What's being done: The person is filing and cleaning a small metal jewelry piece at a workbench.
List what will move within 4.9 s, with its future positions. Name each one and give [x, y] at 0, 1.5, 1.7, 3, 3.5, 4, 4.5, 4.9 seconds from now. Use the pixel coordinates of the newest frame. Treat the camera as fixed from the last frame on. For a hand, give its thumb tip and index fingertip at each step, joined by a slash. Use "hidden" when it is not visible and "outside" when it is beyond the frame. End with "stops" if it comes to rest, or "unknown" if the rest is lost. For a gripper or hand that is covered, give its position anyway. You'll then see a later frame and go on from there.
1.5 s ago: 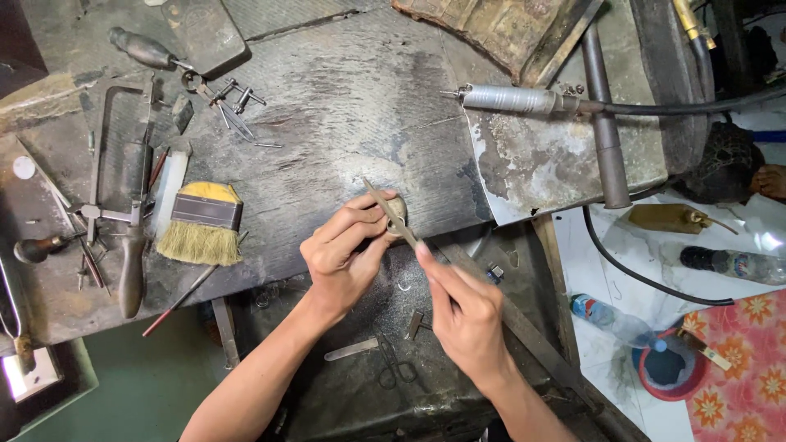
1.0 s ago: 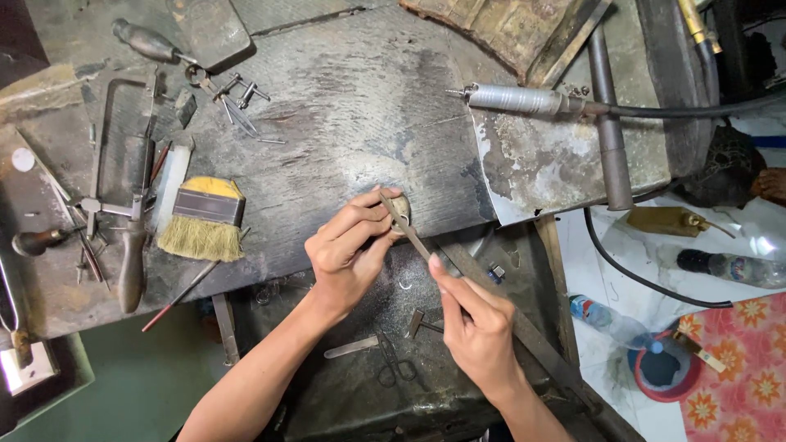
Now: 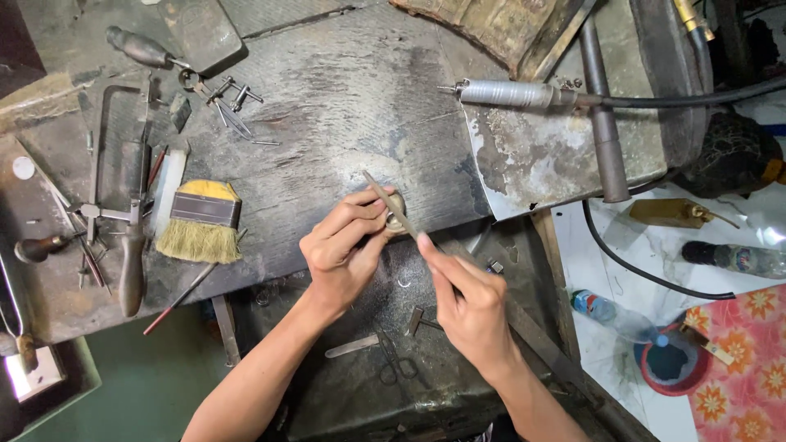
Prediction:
flat metal hand file: [397, 212] [400, 220] [388, 196] [393, 208] [398, 214] [386, 192] [396, 209] [387, 200]
right hand: [432, 270]/[422, 236] [430, 276]/[424, 246] [424, 255]/[415, 228] [430, 256]/[412, 244] [433, 262]/[413, 253] [427, 242]/[407, 233] [430, 255]/[411, 248] [425, 248]/[407, 238]

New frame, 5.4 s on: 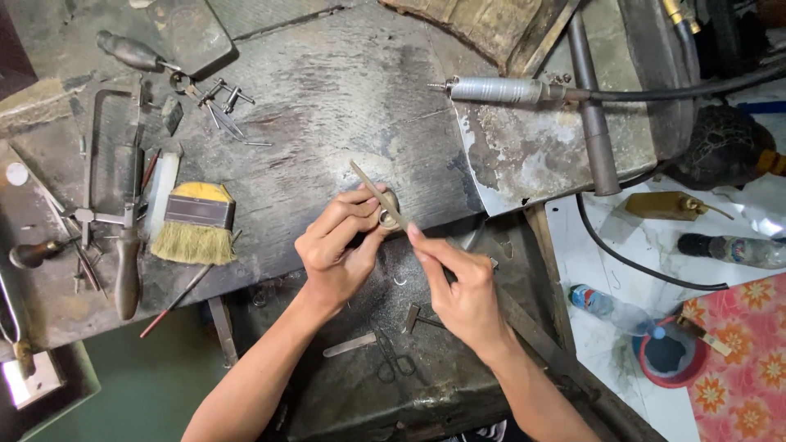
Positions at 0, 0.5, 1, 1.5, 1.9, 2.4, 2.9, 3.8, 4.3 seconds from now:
flat metal hand file: [386, 203] [408, 199] [383, 197] [390, 213] [383, 209] [371, 185] [388, 209] [375, 188] [372, 182]
right hand: [422, 252]/[404, 242] [440, 248]/[420, 231] [428, 247]/[405, 236] [431, 259]/[408, 250] [425, 254]/[406, 244] [418, 232]/[395, 225] [429, 254]/[408, 245] [419, 237]/[397, 230] [419, 231]/[396, 222]

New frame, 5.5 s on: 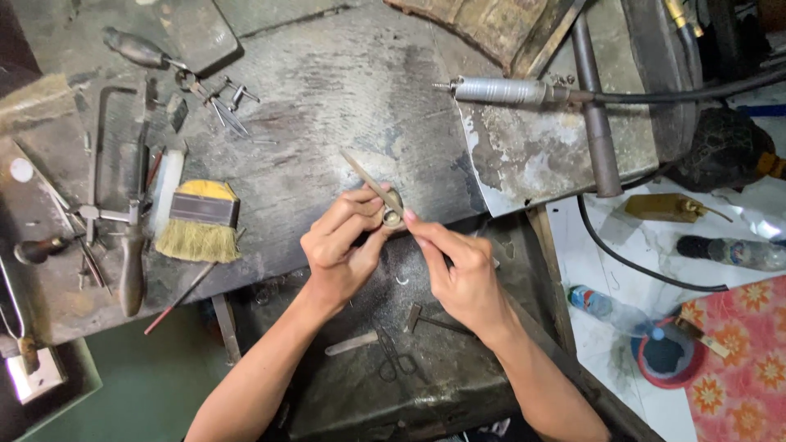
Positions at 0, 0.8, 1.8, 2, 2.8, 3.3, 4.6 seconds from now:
flat metal hand file: [379, 190] [384, 196] [391, 204] [397, 220] [402, 218] [391, 207] [425, 228]
left hand: [402, 210]/[386, 220] [399, 211]/[386, 219] [401, 211]/[387, 222] [400, 212]/[386, 223] [399, 221]/[384, 222] [400, 211]/[387, 221] [395, 218]/[405, 199]
right hand: [422, 234]/[399, 225] [428, 242]/[408, 234] [433, 249]/[413, 243] [434, 259]/[414, 252] [433, 268]/[425, 244] [430, 253]/[412, 243] [459, 278]/[448, 247]

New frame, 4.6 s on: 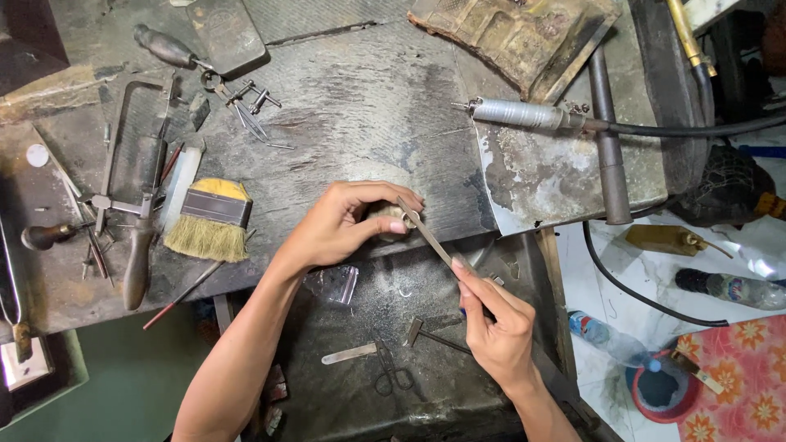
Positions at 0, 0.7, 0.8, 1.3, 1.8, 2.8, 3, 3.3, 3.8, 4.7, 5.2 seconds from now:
flat metal hand file: [432, 241] [396, 196] [416, 222] [415, 226] [390, 190] [434, 209] [441, 220] [434, 228] [425, 231] [420, 245] [406, 226]
left hand: [404, 230]/[415, 211] [403, 230]/[412, 211] [403, 230]/[414, 210] [402, 231]/[413, 211] [403, 231]/[415, 208] [407, 234]/[410, 211] [411, 241]/[409, 215] [418, 231]/[415, 210] [422, 237]/[396, 226] [407, 233]/[395, 227] [411, 225]/[390, 239]
right hand: [464, 293]/[454, 261] [441, 251]/[424, 228] [451, 271]/[437, 253] [451, 274]/[434, 257] [434, 244]/[416, 227] [462, 264]/[457, 236] [460, 283]/[470, 252] [450, 292]/[459, 262] [442, 292]/[446, 265] [437, 294]/[436, 272] [441, 279]/[425, 262]

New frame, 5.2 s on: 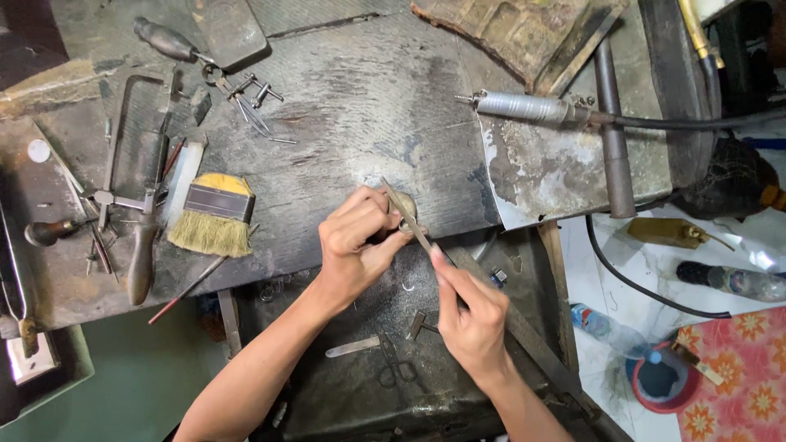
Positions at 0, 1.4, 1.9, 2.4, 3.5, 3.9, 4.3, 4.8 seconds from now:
flat metal hand file: [410, 221] [415, 233] [417, 233] [395, 192] [397, 195] [404, 203] [410, 211] [416, 231]
right hand: [444, 273]/[429, 256] [442, 283]/[438, 255] [446, 276]/[430, 263] [435, 247]/[418, 235] [431, 258]/[426, 236] [438, 256]/[419, 246] [443, 267]/[426, 256] [440, 284]/[437, 265]

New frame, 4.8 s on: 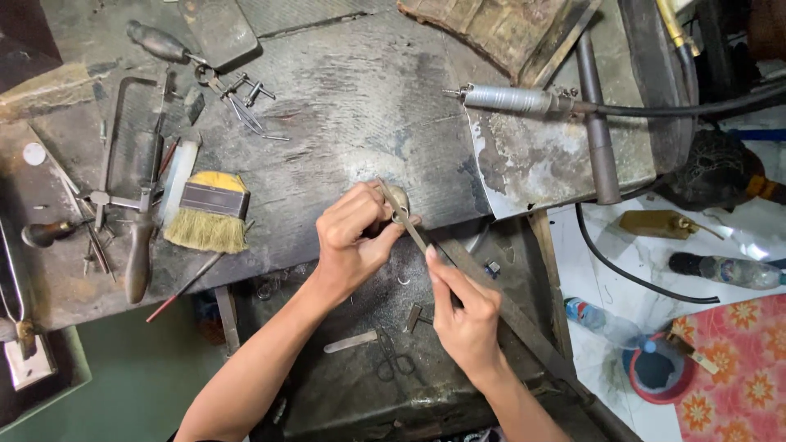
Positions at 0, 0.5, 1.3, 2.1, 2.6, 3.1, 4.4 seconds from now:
flat metal hand file: [409, 226] [390, 189] [402, 209] [403, 216] [387, 182] [397, 204] [398, 202]
right hand: [433, 277]/[430, 259] [424, 250]/[418, 221] [436, 262]/[417, 249] [436, 264]/[423, 259] [423, 234]/[407, 225] [435, 258]/[417, 248] [431, 251]/[418, 246]

